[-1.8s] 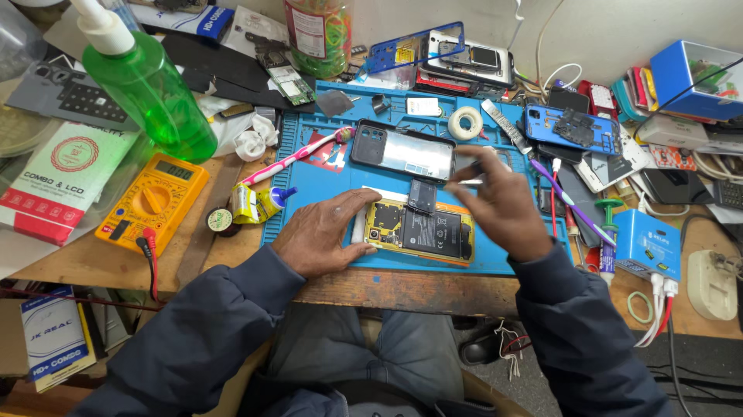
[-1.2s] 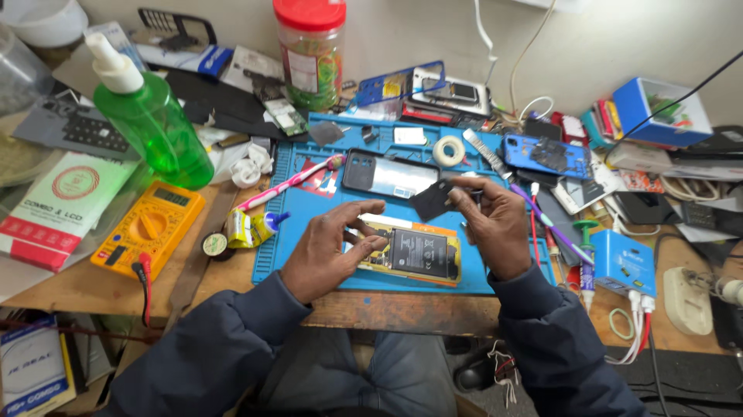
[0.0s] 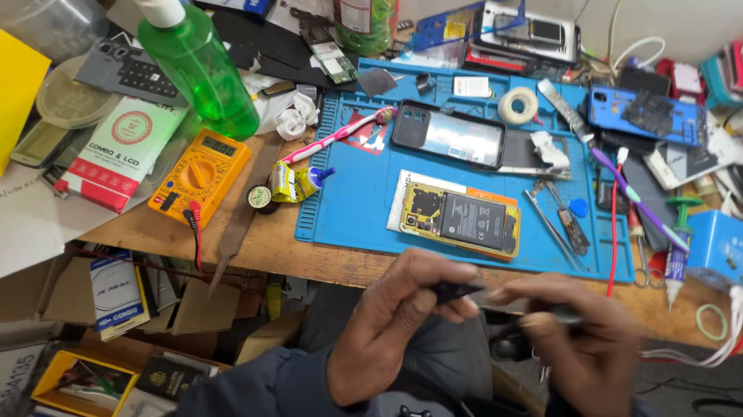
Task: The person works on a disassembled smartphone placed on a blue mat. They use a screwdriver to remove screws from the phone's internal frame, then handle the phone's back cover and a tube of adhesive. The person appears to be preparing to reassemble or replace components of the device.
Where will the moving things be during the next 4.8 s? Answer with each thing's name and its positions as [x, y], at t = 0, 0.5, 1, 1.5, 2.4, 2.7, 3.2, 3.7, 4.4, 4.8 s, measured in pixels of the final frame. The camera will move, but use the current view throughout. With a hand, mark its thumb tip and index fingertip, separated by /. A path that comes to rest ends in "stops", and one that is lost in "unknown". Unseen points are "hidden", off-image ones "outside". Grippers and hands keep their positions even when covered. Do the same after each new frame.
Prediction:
precision screwdriver: [562, 316] [485, 330] [568, 253] [477, 183] [461, 198] [564, 192] [576, 257] [551, 243] [632, 286] [632, 269]
black motherboard cover plate: [455, 291] [427, 344] [503, 226] [427, 208] [425, 216] [429, 210] [431, 213] [439, 214] stops
opened yellow smartphone: [460, 218] [460, 218] [460, 218] [448, 223] [447, 223] [465, 216] [471, 220] [477, 223] [474, 226] [470, 224]
left hand: [434, 313]/[468, 293] [427, 360]/[432, 367] [377, 260]/[388, 231] [394, 221]/[405, 184] [412, 231]/[415, 193] [415, 251]/[426, 194] [422, 275]/[440, 213] [425, 276]/[448, 218] [431, 270]/[440, 209] [427, 266]/[438, 204]
right hand: [525, 324]/[519, 295] [454, 356]/[436, 311] [523, 231]/[520, 206] [438, 199]/[437, 188] [430, 207]/[437, 190] [518, 188]/[514, 170] [531, 246]/[531, 224] [515, 234]/[517, 206] [732, 264]/[625, 253] outside/[643, 229]

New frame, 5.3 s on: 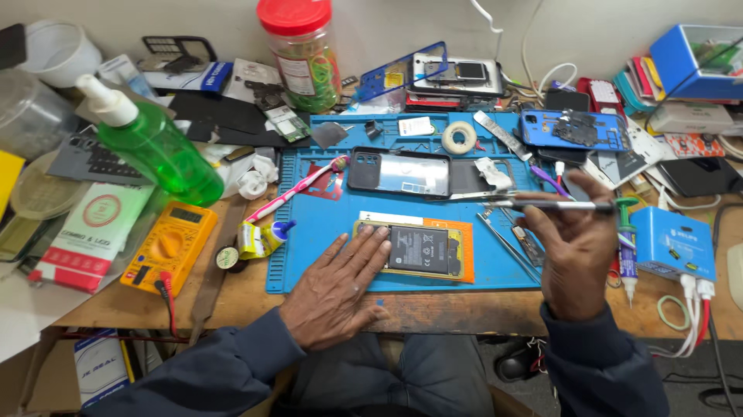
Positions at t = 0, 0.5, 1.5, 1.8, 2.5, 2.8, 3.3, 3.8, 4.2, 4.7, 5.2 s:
precision screwdriver: [548, 205] [468, 163] [453, 184] [435, 185] [431, 185] [420, 190] [423, 188] [436, 187] [450, 208] [449, 206] [421, 208]
left hand: [388, 310]/[385, 241] [381, 305]/[373, 233] [359, 224]/[361, 207] [380, 226]/[379, 211] [364, 211]/[359, 207] [361, 209]/[354, 205] [369, 223]/[369, 209] [382, 227]/[375, 221] [375, 199]/[377, 217] [381, 199]/[381, 221] [371, 221]/[368, 208]
right hand: [531, 207]/[569, 173] [456, 175]/[488, 125] [443, 187]/[482, 136] [422, 192]/[459, 141] [421, 193]/[456, 142] [413, 199]/[443, 147] [417, 194]/[446, 148] [428, 197]/[471, 147] [431, 221]/[493, 186] [428, 220]/[481, 185] [411, 220]/[440, 174]

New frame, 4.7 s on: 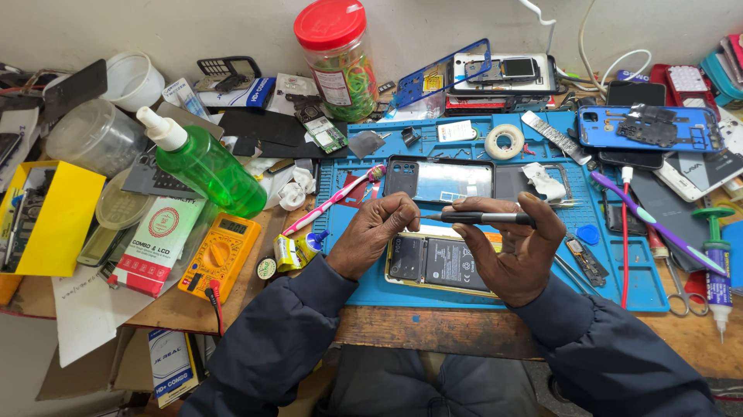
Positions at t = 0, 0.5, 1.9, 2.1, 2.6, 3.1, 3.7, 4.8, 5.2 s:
precision screwdriver: [482, 218] [452, 220] [414, 222] [410, 224] [402, 223] [411, 213] [405, 196] [421, 200] [421, 200]
left hand: [410, 210]/[411, 231] [401, 231]/[399, 217] [382, 299]/[386, 232] [386, 296]/[388, 236] [389, 292]/[397, 256] [387, 290]/[391, 253] [390, 300]/[387, 257] [386, 297]/[377, 234] [386, 298]/[378, 235]
right hand: [460, 231]/[516, 197] [442, 231]/[470, 184] [409, 237]/[397, 194] [402, 238]/[392, 198] [400, 231]/[392, 185] [399, 228]/[391, 182] [400, 204]/[402, 159] [417, 200]/[436, 158] [417, 202]/[435, 158]

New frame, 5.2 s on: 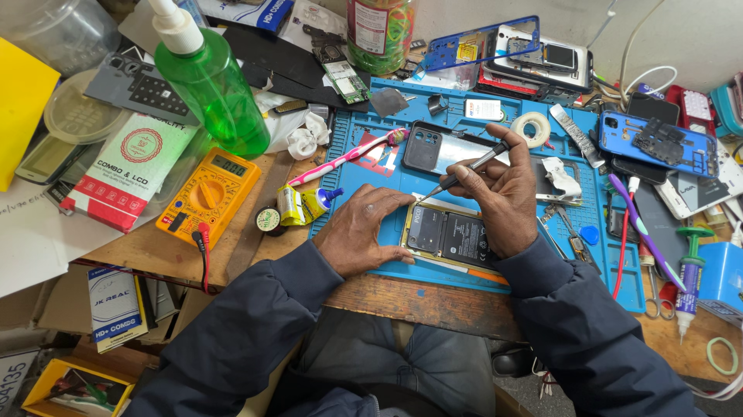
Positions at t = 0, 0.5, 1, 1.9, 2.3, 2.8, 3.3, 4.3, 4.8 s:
precision screwdriver: [464, 170] [466, 170] [466, 171] [441, 186] [444, 178] [430, 192] [432, 189] [549, 133] [535, 146]
left hand: [408, 264]/[411, 198] [409, 263]/[412, 198] [409, 264]/[412, 198] [410, 264]/[416, 185] [409, 264]/[416, 190] [410, 259]/[417, 193] [410, 265]/[417, 200] [397, 200]/[401, 168] [401, 200]/[406, 166]
right hand: [462, 170]/[489, 128] [463, 171]/[492, 125] [462, 173]/[490, 126] [442, 200]/[446, 154] [433, 183]/[443, 138] [424, 187]/[427, 140] [430, 187]/[436, 138] [542, 128]/[577, 83] [531, 138]/[555, 93]

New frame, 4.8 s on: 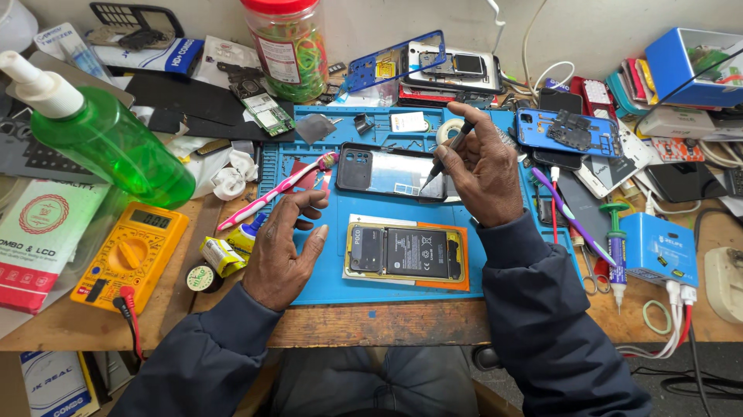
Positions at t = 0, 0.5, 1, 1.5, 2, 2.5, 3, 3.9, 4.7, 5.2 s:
precision screwdriver: [446, 156] [438, 183] [426, 267] [423, 272] [416, 274] [389, 264] [393, 258] [379, 277] [386, 264] [482, 175]
opened yellow smartphone: [404, 253] [401, 253] [401, 250] [399, 252] [399, 252] [396, 251] [397, 253] [390, 259] [395, 257] [401, 258]
left hand: [325, 230]/[324, 196] [352, 282]/[347, 211] [355, 282]/[352, 217] [355, 284]/[351, 218] [356, 285]/[352, 218] [355, 286]/[351, 220] [354, 285]/[356, 225] stops
right hand: [442, 149]/[453, 105] [444, 175]/[475, 129] [426, 271]/[450, 237] [422, 277]/[443, 247] [412, 279]/[427, 251] [387, 276]/[378, 237] [376, 272]/[378, 233] [379, 277]/[372, 238] [373, 277]/[377, 236] [472, 175]/[511, 129]

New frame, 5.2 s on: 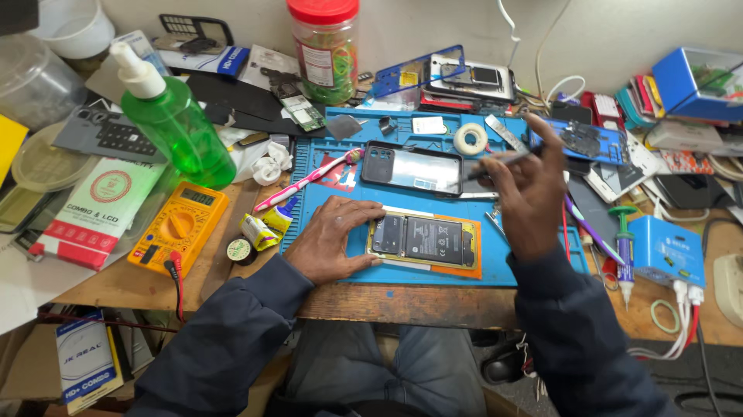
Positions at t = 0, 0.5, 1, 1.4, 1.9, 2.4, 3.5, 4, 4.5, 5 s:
precision screwdriver: [502, 163] [486, 163] [476, 167] [474, 165] [446, 172] [435, 186] [411, 186] [418, 187] [413, 190] [411, 188]
left hand: [374, 265]/[382, 213] [375, 264]/[383, 209] [373, 266]/[382, 210] [374, 267]/[382, 209] [391, 202]/[395, 192] [380, 207]/[378, 203] [341, 186]/[352, 199] [342, 187]/[346, 207] [349, 186]/[353, 208] [348, 185]/[354, 208]
right hand: [492, 164]/[528, 122] [481, 159]/[513, 120] [470, 163]/[498, 122] [471, 157]/[501, 122] [445, 165]/[468, 128] [434, 179]/[454, 144] [401, 189]/[435, 149] [407, 191]/[450, 158] [406, 197]/[445, 159] [405, 197]/[442, 157]

